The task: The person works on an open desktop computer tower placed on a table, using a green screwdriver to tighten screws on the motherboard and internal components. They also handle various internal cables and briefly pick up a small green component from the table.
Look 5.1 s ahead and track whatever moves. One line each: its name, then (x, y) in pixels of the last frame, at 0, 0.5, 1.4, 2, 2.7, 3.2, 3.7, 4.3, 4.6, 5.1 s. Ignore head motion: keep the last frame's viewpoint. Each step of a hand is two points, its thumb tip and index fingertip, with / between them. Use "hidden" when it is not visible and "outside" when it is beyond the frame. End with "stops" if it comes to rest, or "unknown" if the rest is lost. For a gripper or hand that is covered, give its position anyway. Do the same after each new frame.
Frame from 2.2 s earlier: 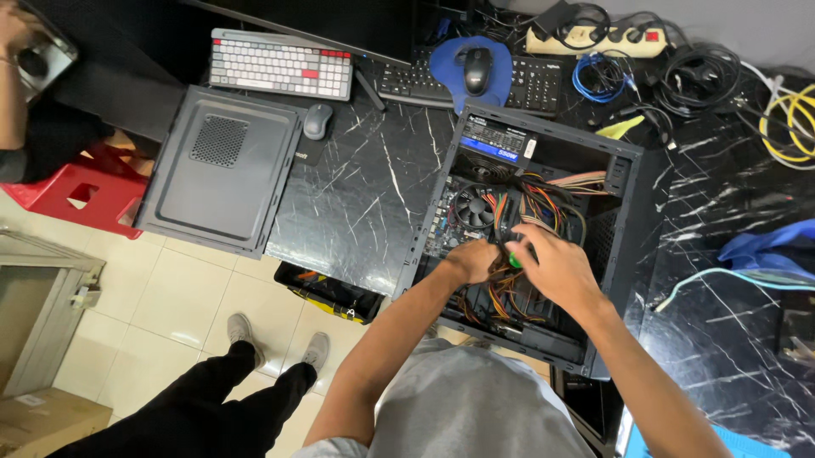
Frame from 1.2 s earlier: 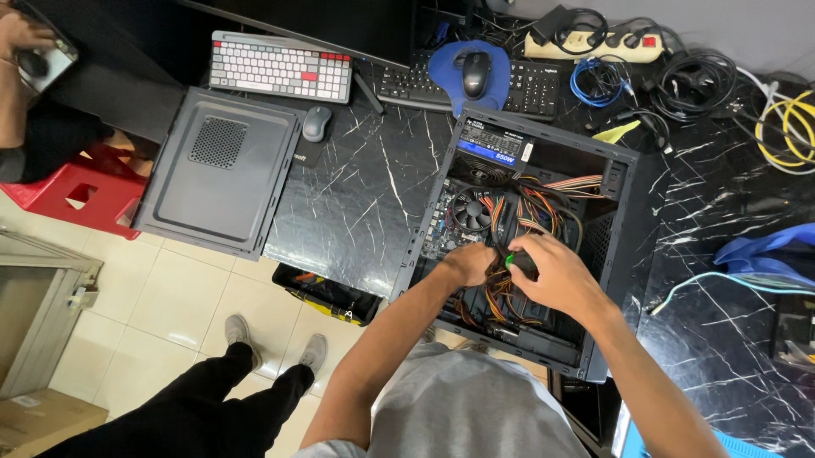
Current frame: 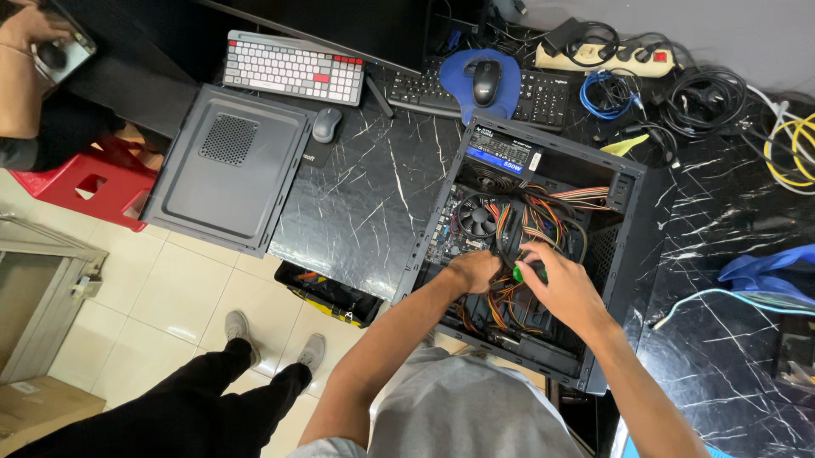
green-handled screwdriver: (520, 272) (520, 268) (527, 270) (530, 270) (523, 272) (528, 265) (529, 260) (547, 237) (554, 221) (514, 223)
left hand: (484, 283)/(487, 280) (485, 284)/(487, 279) (488, 280)/(486, 278) (489, 278)/(486, 279) (494, 283)/(491, 287) (496, 272)/(488, 277) (482, 272)/(484, 281) (478, 250)/(476, 240) (477, 228)/(475, 225) (474, 216)/(471, 218)
right hand: (522, 265)/(521, 249) (520, 270)/(516, 258) (527, 276)/(527, 265) (530, 273)/(530, 253) (526, 276)/(524, 258) (537, 265)/(539, 244) (542, 257)/(543, 238) (575, 233)/(577, 227) (568, 255)/(577, 222) (493, 232)/(491, 207)

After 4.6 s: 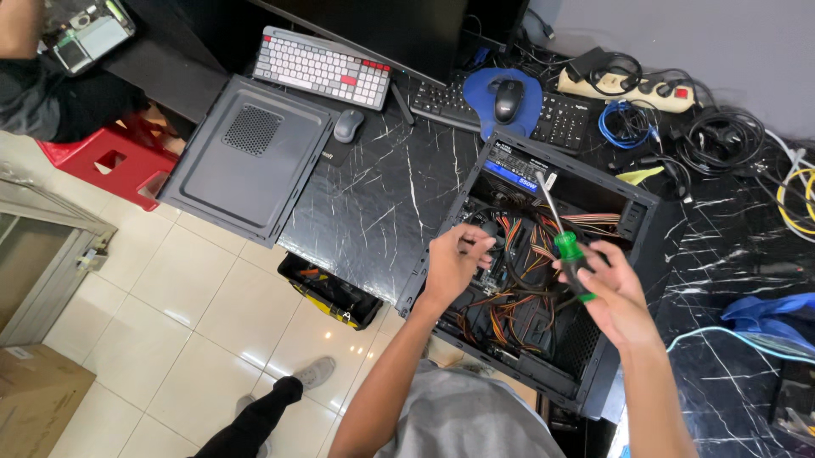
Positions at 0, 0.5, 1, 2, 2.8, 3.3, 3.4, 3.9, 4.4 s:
green-handled screwdriver: (567, 242) (527, 239) (504, 230) (625, 410) outside outside outside outside outside
left hand: (490, 241)/(489, 237) (489, 228)/(486, 230) (467, 224)/(468, 220) (586, 418)/(583, 413) outside outside outside outside outside
right hand: (578, 276)/(590, 245) (506, 246)/(506, 222) (476, 231)/(481, 224) (592, 408)/(594, 390) outside outside outside outside outside

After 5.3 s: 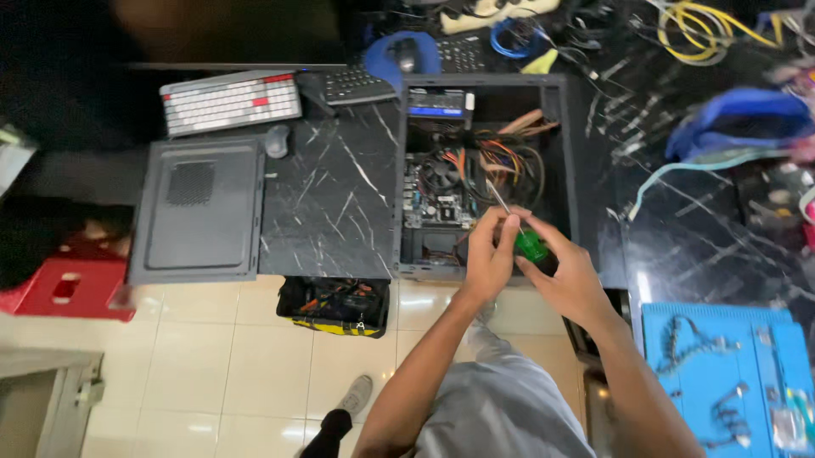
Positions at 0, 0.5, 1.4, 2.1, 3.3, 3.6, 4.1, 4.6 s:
green-handled screwdriver: (525, 238) (448, 169) (424, 143) (426, 146) (443, 176) (426, 185) (417, 188) (410, 194)
left hand: (512, 215)/(526, 216) (421, 154)/(430, 166) (400, 126)/(404, 136) (405, 138)/(406, 150) (409, 222)/(390, 185) (411, 227)/(385, 193) (413, 230)/(392, 204) (413, 232)/(391, 204)
right hand: (515, 256)/(523, 211) (467, 193)/(475, 163) (445, 152)/(443, 142) (449, 154)/(450, 138) (451, 183)/(448, 164) (431, 189)/(424, 174) (422, 195)/(411, 180) (408, 203)/(403, 189)

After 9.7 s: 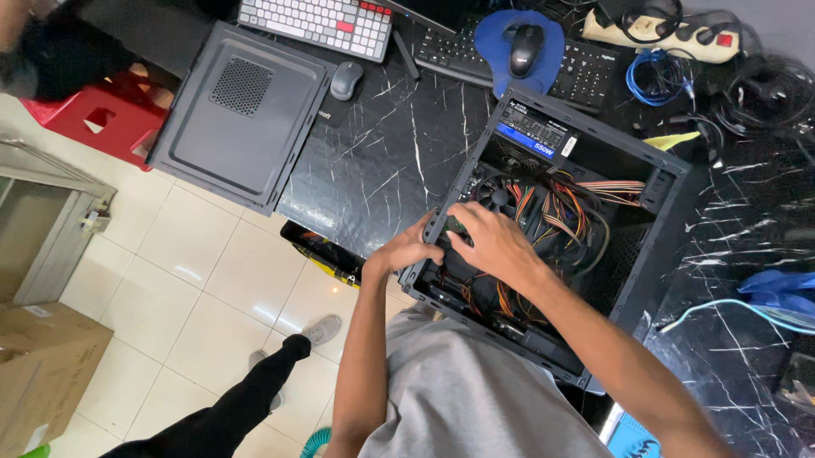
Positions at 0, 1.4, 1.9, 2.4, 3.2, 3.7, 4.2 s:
green-handled screwdriver: (455, 223) (474, 231) (470, 226) (478, 225) (484, 228) (482, 232) (480, 234)
left hand: (447, 266)/(437, 216) (464, 229)/(475, 222) (483, 226)/(473, 222) (471, 230)/(472, 221) (491, 232)/(487, 220) (480, 224)/(484, 208) (488, 230)/(471, 222)
right hand: (450, 234)/(449, 211) (458, 232)/(469, 207) (469, 230)/(472, 217) (459, 243)/(459, 199) (466, 251)/(468, 195) (471, 236)/(471, 219) (466, 241)/(473, 214)

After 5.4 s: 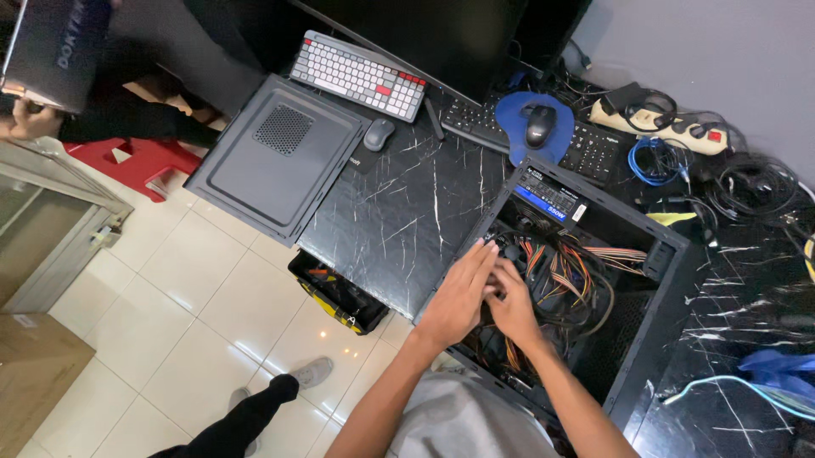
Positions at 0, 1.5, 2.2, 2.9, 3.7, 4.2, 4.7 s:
left hand: (493, 283)/(497, 249) (489, 296)/(497, 287) (490, 298)/(500, 280) (488, 287)/(501, 270) (491, 285)/(500, 274) (503, 280)/(492, 277) (498, 282)/(489, 272)
right hand: (483, 287)/(475, 267) (476, 293)/(469, 286) (470, 291)/(469, 288) (478, 286)/(472, 269) (479, 288)/(481, 250) (490, 283)/(485, 269) (480, 303)/(481, 249)

